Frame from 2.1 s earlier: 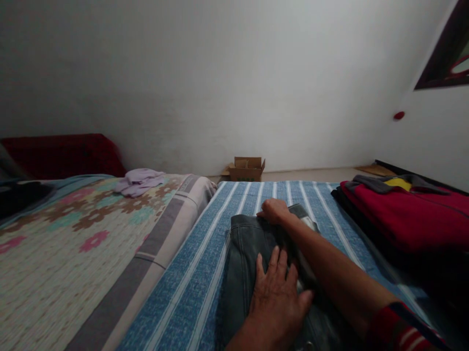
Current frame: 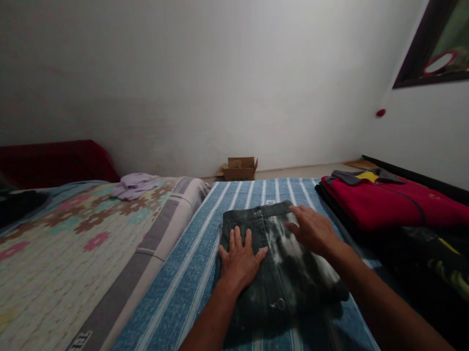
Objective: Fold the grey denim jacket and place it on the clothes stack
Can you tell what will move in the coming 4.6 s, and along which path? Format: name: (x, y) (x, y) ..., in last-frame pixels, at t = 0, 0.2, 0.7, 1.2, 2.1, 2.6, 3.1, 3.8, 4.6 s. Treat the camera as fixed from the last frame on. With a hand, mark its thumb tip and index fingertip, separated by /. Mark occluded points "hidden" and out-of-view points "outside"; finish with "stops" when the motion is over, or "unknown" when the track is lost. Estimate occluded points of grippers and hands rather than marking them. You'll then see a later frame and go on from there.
grey denim jacket: (273, 258) (270, 258) (269, 257) (272, 258) (268, 258) (233, 338) (229, 287) (268, 329) outside
left hand: (265, 248)/(248, 232) (264, 247)/(248, 231) (263, 245)/(248, 230) (247, 269)/(240, 253) unknown
right hand: (287, 224)/(288, 216) (272, 238)/(277, 224) (271, 239)/(277, 224) (269, 336)/(252, 291) (270, 296)/(258, 284) outside outside/(273, 329) outside outside

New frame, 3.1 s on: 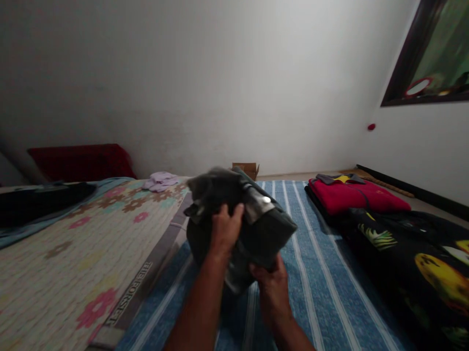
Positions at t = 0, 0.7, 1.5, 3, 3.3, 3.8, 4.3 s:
grey denim jacket: (238, 224) (259, 259) (260, 280) (261, 289) stops
right hand: (252, 266)/(260, 246) (310, 274)/(312, 281) (303, 279)/(301, 276) (286, 238)/(288, 235) (244, 243)/(247, 237) (251, 239)/(248, 243) (252, 248)/(249, 250)

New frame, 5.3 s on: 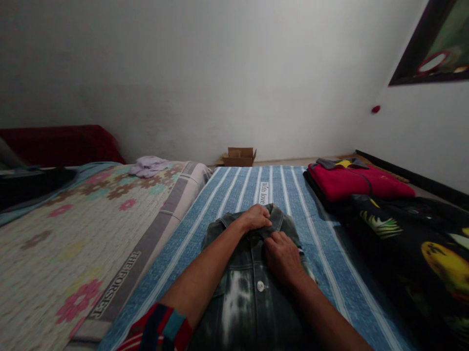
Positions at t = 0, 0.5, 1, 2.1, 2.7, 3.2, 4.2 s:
grey denim jacket: (258, 278) (257, 279) (253, 279) (253, 277) (251, 277) (251, 287) (253, 280)
left hand: (269, 225)/(267, 227) (267, 234)/(268, 225) (267, 289)/(255, 260) (267, 291)/(251, 263) (267, 290)/(251, 262) (266, 296)/(251, 262) (265, 296)/(249, 265)
right hand: (268, 245)/(267, 249) (268, 247)/(267, 251) (265, 249)/(263, 246) (266, 249)/(263, 247) (267, 248)/(264, 248) (229, 215)/(233, 222) (227, 221)/(227, 223)

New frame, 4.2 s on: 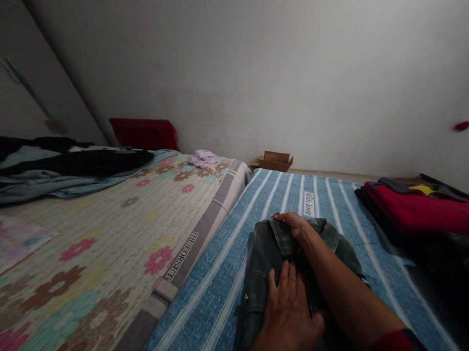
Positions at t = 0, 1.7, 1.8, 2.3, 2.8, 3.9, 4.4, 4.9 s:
left hand: (328, 311)/(301, 270) (326, 306)/(305, 270) (324, 305)/(305, 270) (331, 312)/(306, 268) (331, 313)/(304, 272) (324, 308)/(309, 269) (302, 289)/(301, 292) (273, 224)/(282, 222)

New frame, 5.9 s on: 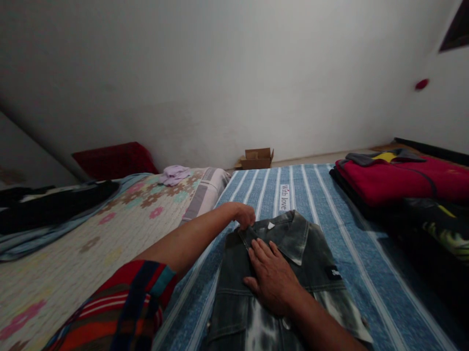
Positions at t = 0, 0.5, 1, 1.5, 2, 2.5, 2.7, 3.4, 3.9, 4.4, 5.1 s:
grey denim jacket: (280, 292) (280, 292) (280, 292) (278, 292) (279, 292) (280, 293) (278, 297) (277, 310) (278, 315) (283, 304) (283, 304)
left hand: (245, 233)/(250, 230) (246, 237)/(247, 230) (252, 234)/(249, 231) (253, 231)/(248, 231) (257, 219)/(246, 226) (251, 217)/(251, 218) (245, 231)/(246, 226) (247, 251)/(246, 238) (262, 261)/(262, 245) (282, 269)/(290, 256) (284, 273)/(294, 257)

